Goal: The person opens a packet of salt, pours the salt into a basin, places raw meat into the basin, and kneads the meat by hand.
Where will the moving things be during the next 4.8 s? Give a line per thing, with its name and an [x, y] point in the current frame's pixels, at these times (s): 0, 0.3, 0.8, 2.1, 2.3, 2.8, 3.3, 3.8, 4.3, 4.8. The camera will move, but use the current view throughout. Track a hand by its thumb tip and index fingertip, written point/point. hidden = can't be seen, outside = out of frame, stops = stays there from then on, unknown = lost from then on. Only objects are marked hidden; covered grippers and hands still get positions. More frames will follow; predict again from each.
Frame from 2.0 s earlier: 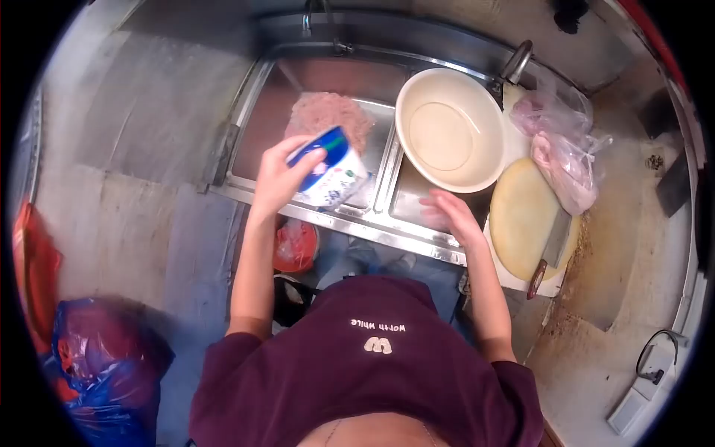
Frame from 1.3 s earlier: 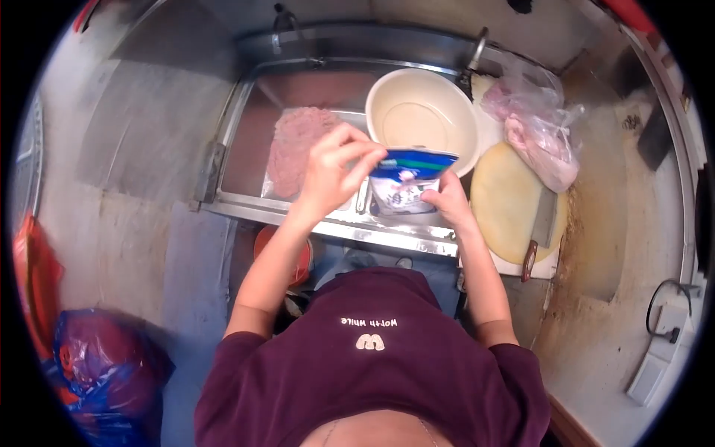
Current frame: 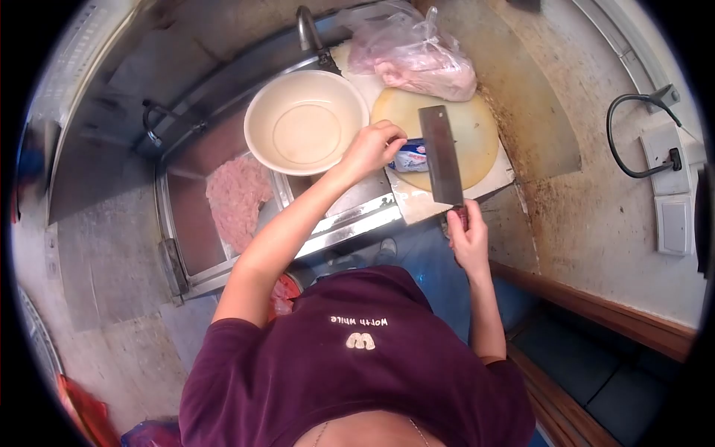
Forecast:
blue and white salt packet: [413, 155] [410, 158] [409, 159] [370, 154] [334, 148] [316, 156] [319, 121] [304, 114] [301, 112] [311, 121]
cleaver with wooden handle: [445, 168] [435, 170] [429, 171] [455, 165] stops
left hand: [402, 142]/[402, 138] [402, 144]/[403, 140] [404, 145]/[403, 142] [360, 120]/[362, 117] [298, 101]/[306, 102] [283, 156]/[303, 152] [300, 136]/[319, 126] [284, 125]/[300, 115] [287, 120]/[301, 113] [291, 117]/[308, 110]
right hand: [451, 212]/[455, 202] [443, 216]/[445, 209] [435, 216]/[434, 208] [371, 143]/[382, 148] [341, 141]/[354, 144] [306, 124]/[311, 131] [307, 119]/[306, 115] [287, 104]/[297, 104] [281, 107]/[293, 104] [284, 115]/[296, 110]

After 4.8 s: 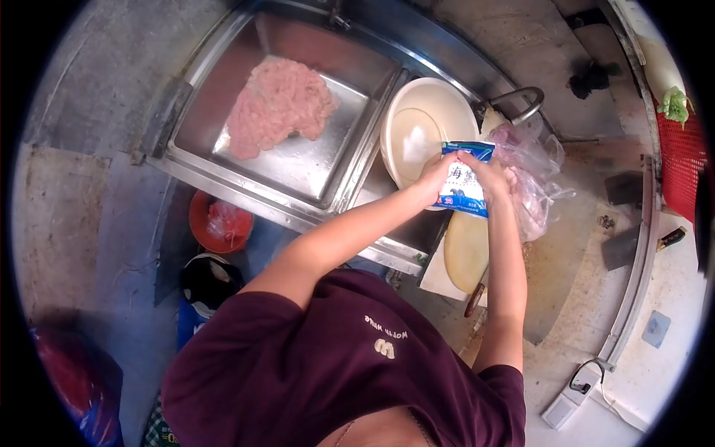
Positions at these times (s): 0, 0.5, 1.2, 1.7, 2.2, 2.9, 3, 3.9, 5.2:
left hand: [453, 151]/[464, 159] [450, 160]/[465, 169] [450, 157]/[465, 160] [443, 159]/[463, 163] [445, 155]/[464, 158] [454, 167]/[469, 168] [451, 166]/[467, 168] [444, 153]/[454, 162] [444, 170]/[453, 173]
right hand: [461, 154]/[465, 155] [468, 148]/[470, 155] [477, 140]/[471, 147] [475, 135]/[472, 149] [478, 133]/[475, 144] [478, 147]/[476, 154] [481, 151]/[475, 161] [466, 152]/[465, 160] [478, 166]/[475, 164]

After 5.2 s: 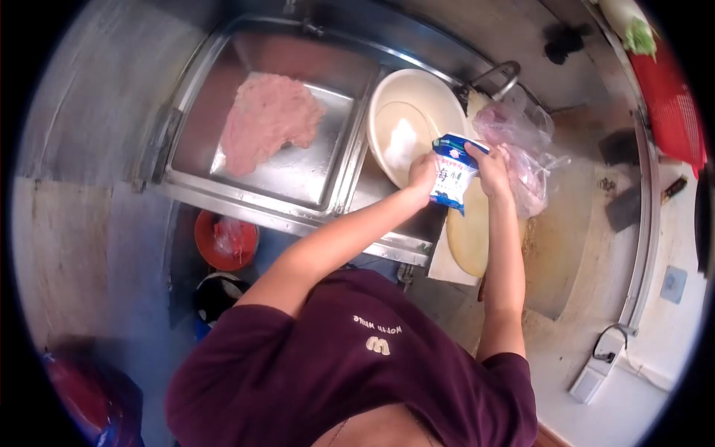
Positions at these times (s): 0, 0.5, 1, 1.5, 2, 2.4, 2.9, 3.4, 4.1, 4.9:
blue and white salt packet: [454, 172] [509, 199] [531, 247] stops
cream plastic basin: [417, 127] [417, 127] [417, 127] [417, 127] [417, 127] [418, 133] [419, 155] [394, 162] [358, 132] [283, 127]
pile of raw pink meat: [269, 120] [269, 120] [269, 120] [269, 120] [269, 120] [269, 120] [269, 120] [271, 114] [258, 100] [266, 87]
small torn strip of packet: hidden hidden [373, 190] [241, 258] hidden hidden hidden hidden hidden hidden
left hand: [432, 155]/[443, 158] [430, 144]/[432, 142] [385, 192]/[378, 177] [246, 250]/[243, 244] [190, 242]/[195, 238] [163, 226]/[164, 226] [249, 126]/[238, 112] [261, 130]/[258, 105] [234, 77]/[239, 67] [278, 59]/[289, 54]
right hand: [464, 146]/[461, 144] [535, 211]/[532, 200] [541, 254]/[543, 252] [494, 219]/[495, 212] [447, 195]/[426, 200] [431, 180]/[422, 177] [443, 215]/[444, 206] [426, 213]/[439, 211] [403, 180]/[414, 172] [311, 144]/[315, 138]

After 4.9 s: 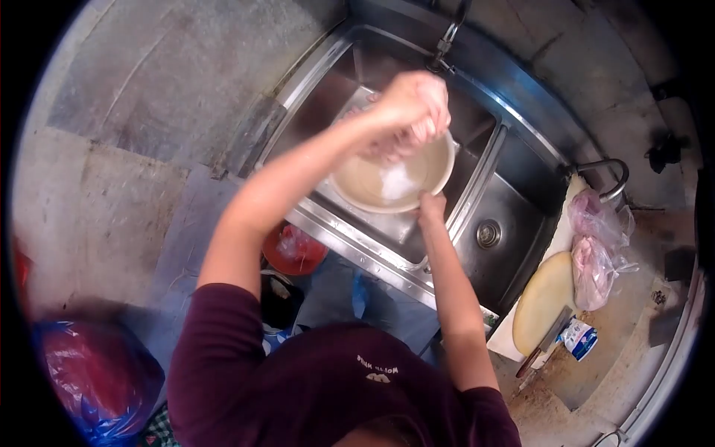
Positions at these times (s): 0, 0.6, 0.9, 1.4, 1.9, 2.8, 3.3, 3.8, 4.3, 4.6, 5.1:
cream plastic basin: [392, 160] [382, 186] [384, 175] stops
pile of raw pink meat: [404, 129] [383, 157] [383, 149] [378, 143] [380, 128] [383, 167] [383, 170] [378, 170] [379, 169] [380, 168] [386, 173]
left hand: [428, 104]/[442, 104] [365, 156]/[353, 156] [353, 125]/[346, 144] [379, 110]/[383, 113] [383, 95]/[386, 88] [394, 180]/[399, 185] [396, 173]/[402, 163] [400, 165]/[406, 154] [399, 157]/[404, 158] [395, 150]/[401, 151] [379, 156]/[378, 152]
right hand: [420, 190]/[424, 183] [401, 214]/[408, 218] [421, 162]/[440, 160] [381, 113]/[379, 114] [383, 86]/[381, 81] [388, 165]/[386, 166] [401, 166]/[399, 159] [404, 160]/[400, 144] [397, 164]/[399, 143] [402, 163]/[401, 146] [419, 163]/[417, 162]

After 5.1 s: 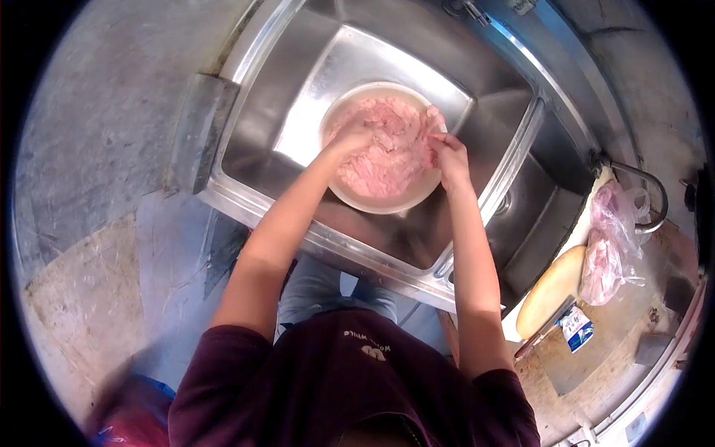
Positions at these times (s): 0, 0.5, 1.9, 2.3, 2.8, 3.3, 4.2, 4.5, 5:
cream plastic basin: [383, 148] [383, 148] [383, 148] [409, 129] [514, 278] [464, 286] [474, 285] stops
pile of raw pink meat: [384, 146] [383, 146] [380, 146] [399, 124] [505, 278] [459, 284] [466, 257] [465, 257] [458, 281]
left hand: [374, 126]/[372, 117] [369, 119]/[364, 114] [332, 139]/[312, 128] [314, 80]/[302, 73] [475, 236]/[465, 223] [431, 253]/[426, 238] [429, 237]/[424, 219] stops
right hand: [431, 141]/[427, 138] [390, 149]/[397, 150] [430, 145]/[443, 145] [495, 143]/[500, 137] [575, 293]/[572, 294] [509, 302]/[521, 291] [438, 271]/[447, 250] [493, 259]/[507, 232] [442, 274]/[447, 241]

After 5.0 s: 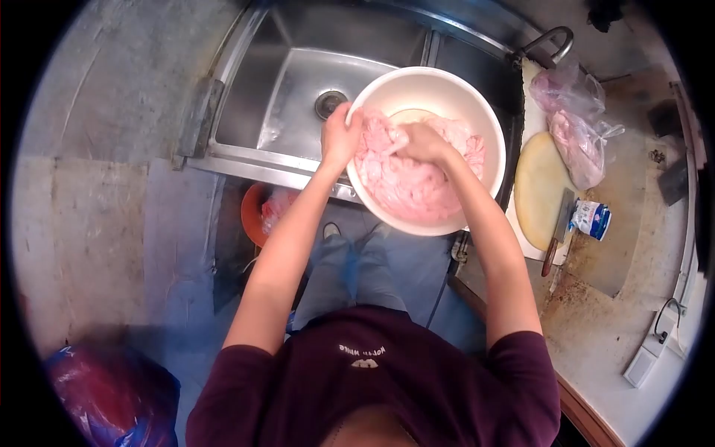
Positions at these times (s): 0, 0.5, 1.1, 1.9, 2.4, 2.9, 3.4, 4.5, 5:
pile of raw pink meat: [417, 165] [419, 148] [423, 154] [424, 145] [423, 157] [423, 150] [425, 156] [425, 153] [425, 160]
left hand: [360, 107]/[356, 105] [360, 111]/[356, 107] [362, 108]/[357, 105] [364, 115]/[359, 111] [372, 114]/[366, 111] [366, 115]/[364, 112] [368, 113]/[363, 109] [374, 113]/[369, 109] [369, 119]/[366, 116]
right hand: [395, 156]/[391, 134] [390, 165]/[389, 152] [386, 142]/[382, 108] [398, 152]/[390, 132] [442, 128]/[448, 123] [384, 176]/[399, 160] [431, 120]/[438, 96] [449, 134]/[459, 113] [402, 167]/[403, 157]

